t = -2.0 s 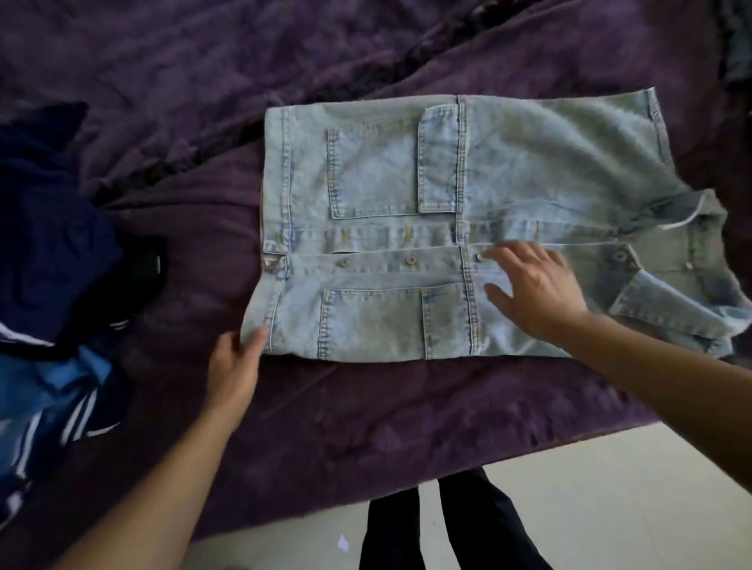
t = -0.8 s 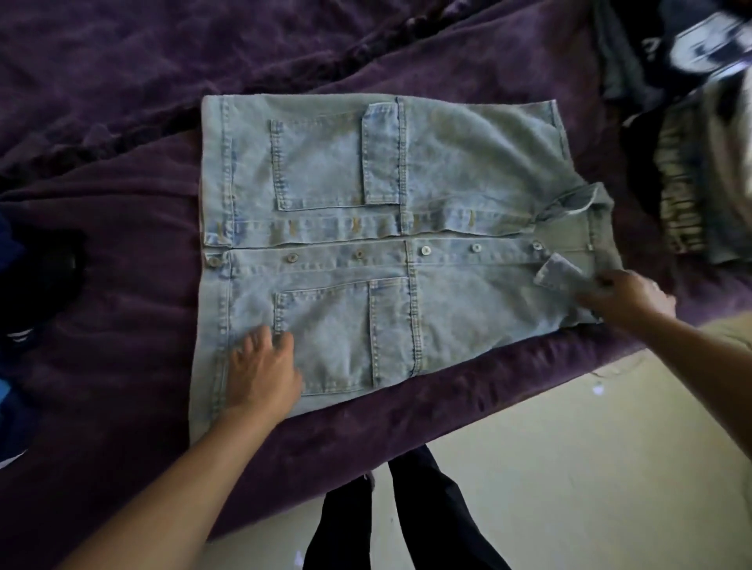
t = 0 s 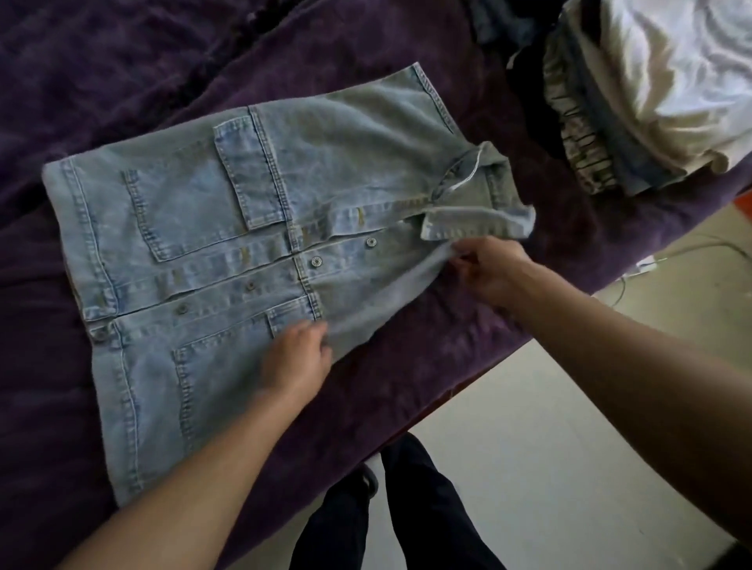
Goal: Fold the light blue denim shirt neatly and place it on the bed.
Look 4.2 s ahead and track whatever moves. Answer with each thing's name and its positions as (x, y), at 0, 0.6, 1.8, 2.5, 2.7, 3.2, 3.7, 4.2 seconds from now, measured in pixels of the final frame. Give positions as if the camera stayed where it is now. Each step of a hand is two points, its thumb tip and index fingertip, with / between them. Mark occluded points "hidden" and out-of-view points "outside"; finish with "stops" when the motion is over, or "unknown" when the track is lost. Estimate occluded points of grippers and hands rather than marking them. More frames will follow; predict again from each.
light blue denim shirt: (288, 253) (283, 245) (292, 276) (242, 227) (249, 199) (290, 184) (289, 184) (208, 174)
left hand: (322, 345)/(323, 339) (293, 312)/(291, 303) (192, 490)/(207, 455) outside outside/(3, 152) (220, 221)/(201, 180) (320, 268)/(349, 218) (238, 268)/(242, 254)
right hand: (448, 250)/(455, 245) (377, 236)/(385, 248) (370, 425)/(367, 397) (330, 167)/(320, 167) (308, 95)/(303, 102) (363, 153)/(358, 129) (444, 137)/(466, 154) (227, 117)/(269, 114)

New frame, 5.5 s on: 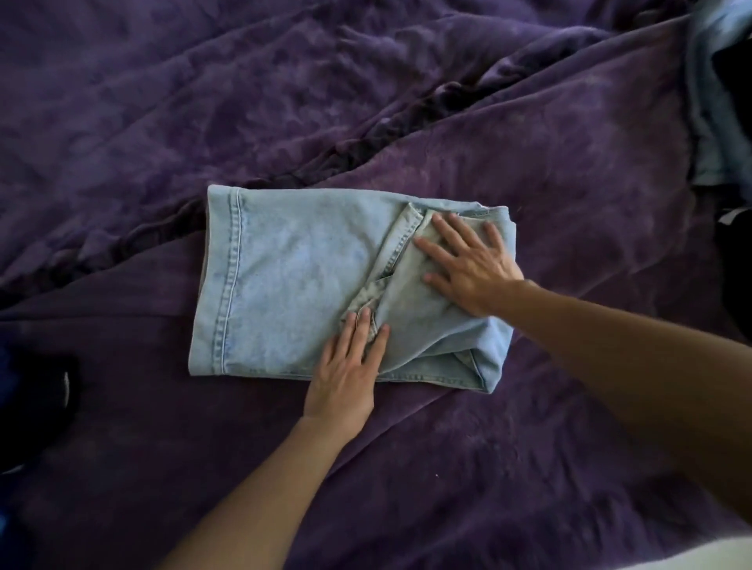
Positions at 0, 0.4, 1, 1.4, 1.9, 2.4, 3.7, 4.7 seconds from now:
light blue denim shirt: (353, 286) (349, 288) (207, 280) (178, 312) (219, 283) (232, 284) hidden hidden
left hand: (361, 373)/(385, 318) (354, 370)/(382, 318) (151, 422)/(164, 400) (181, 350)/(183, 319) (227, 327)/(220, 291) (218, 232)/(193, 203) outside outside
right hand: (423, 272)/(417, 237) (477, 290)/(515, 281) (191, 280)/(214, 251) (221, 243)/(216, 207) (243, 298)/(254, 242) (295, 333)/(306, 297) unknown

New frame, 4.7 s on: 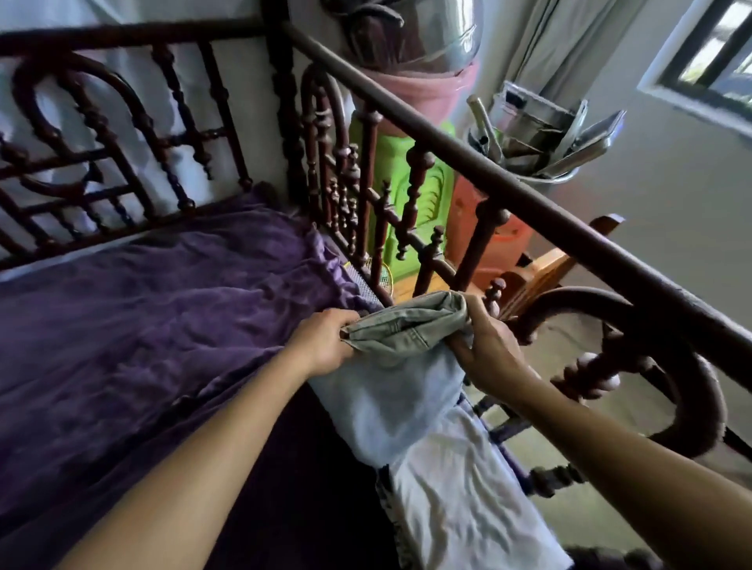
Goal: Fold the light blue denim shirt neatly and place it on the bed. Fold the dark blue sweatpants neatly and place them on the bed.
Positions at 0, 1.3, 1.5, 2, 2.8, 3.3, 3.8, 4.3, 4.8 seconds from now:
light blue denim shirt: (394, 376) (382, 355) stops
left hand: (358, 346)/(360, 343) (244, 519)/(238, 507) outside unknown
right hand: (445, 331)/(447, 299) (341, 422)/(340, 408) (181, 517)/(186, 483) unknown

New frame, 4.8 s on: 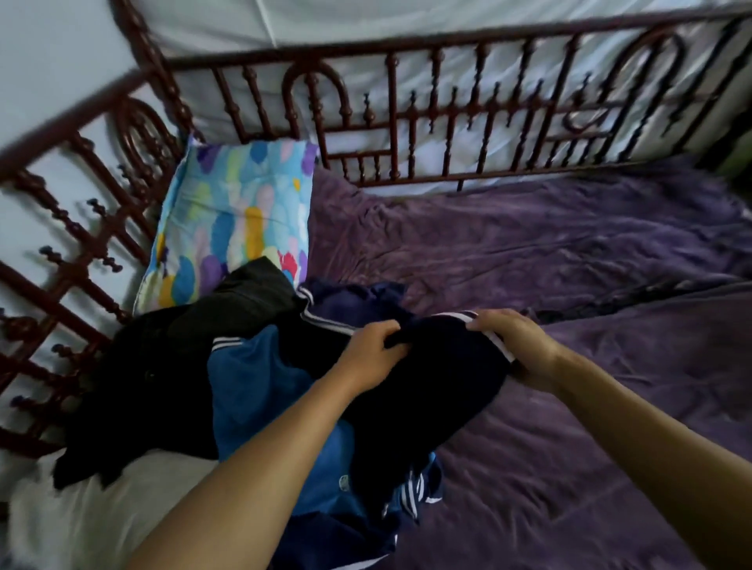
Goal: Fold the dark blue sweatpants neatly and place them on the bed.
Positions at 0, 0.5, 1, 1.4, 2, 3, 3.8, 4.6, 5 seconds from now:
dark blue sweatpants with white stripes: (417, 382) (352, 281) (318, 304) (331, 309) (342, 223) (559, 391) (746, 410) (659, 377) (633, 381)
left hand: (408, 345)/(400, 350) (263, 72)/(261, 99) (140, 245)/(128, 191) (124, 181)/(149, 175) outside (613, 193)/(610, 193) outside (519, 413)/(505, 396) (518, 388)/(515, 376)
right hand: (465, 329)/(464, 345) (390, 374)/(399, 341) (267, 171)/(245, 167) (388, 244)/(391, 215) outside/(532, 22) outside outside (640, 413)/(640, 410) (627, 431)/(635, 423)

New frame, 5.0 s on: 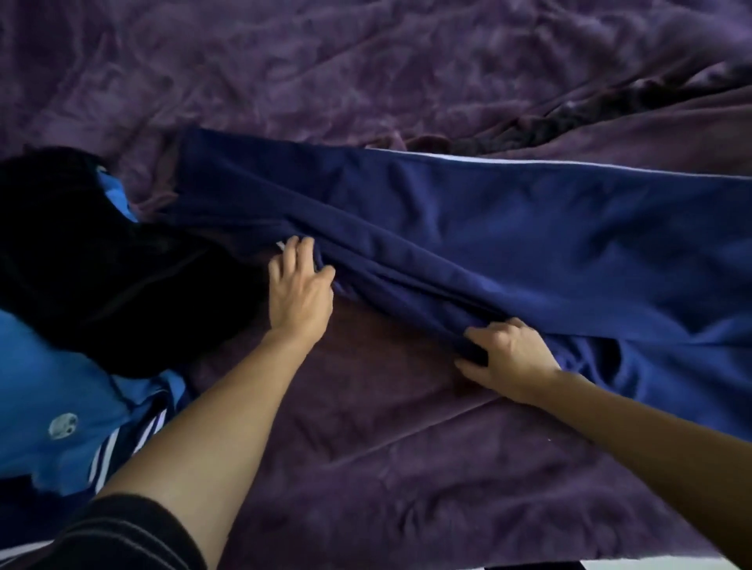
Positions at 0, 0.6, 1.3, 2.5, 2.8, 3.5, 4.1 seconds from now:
dark blue sweatpants with white stripes: (529, 264) (543, 297) (550, 321) (604, 334) (583, 334) (598, 387) (600, 293)
left hand: (325, 293)/(325, 273) (228, 417)/(241, 390) (217, 447)/(228, 431) (512, 447)/(523, 442) (550, 451)/(544, 415) (500, 506)/(508, 509) (524, 175)/(502, 191)
right hand: (459, 366)/(477, 353) (522, 313)/(530, 278) (455, 511)/(442, 476) outside outside outside outside

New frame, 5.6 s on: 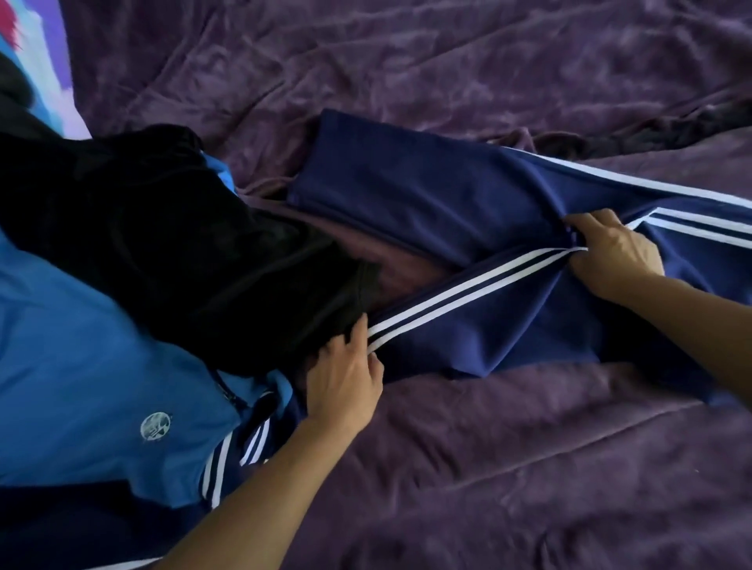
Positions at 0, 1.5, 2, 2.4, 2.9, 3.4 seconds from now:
dark blue sweatpants with white stripes: (552, 259) (553, 214) (547, 231) (581, 229) (697, 284) (729, 291)
left hand: (374, 352)/(362, 311) (331, 131)/(313, 144) (336, 161)/(306, 167) (370, 71)/(346, 94) (584, 321)/(572, 290) outside
right hand: (579, 254)/(570, 218) (473, 232)/(476, 198) (467, 227)/(474, 191) (465, 241)/(482, 198) (645, 374)/(658, 337) outside

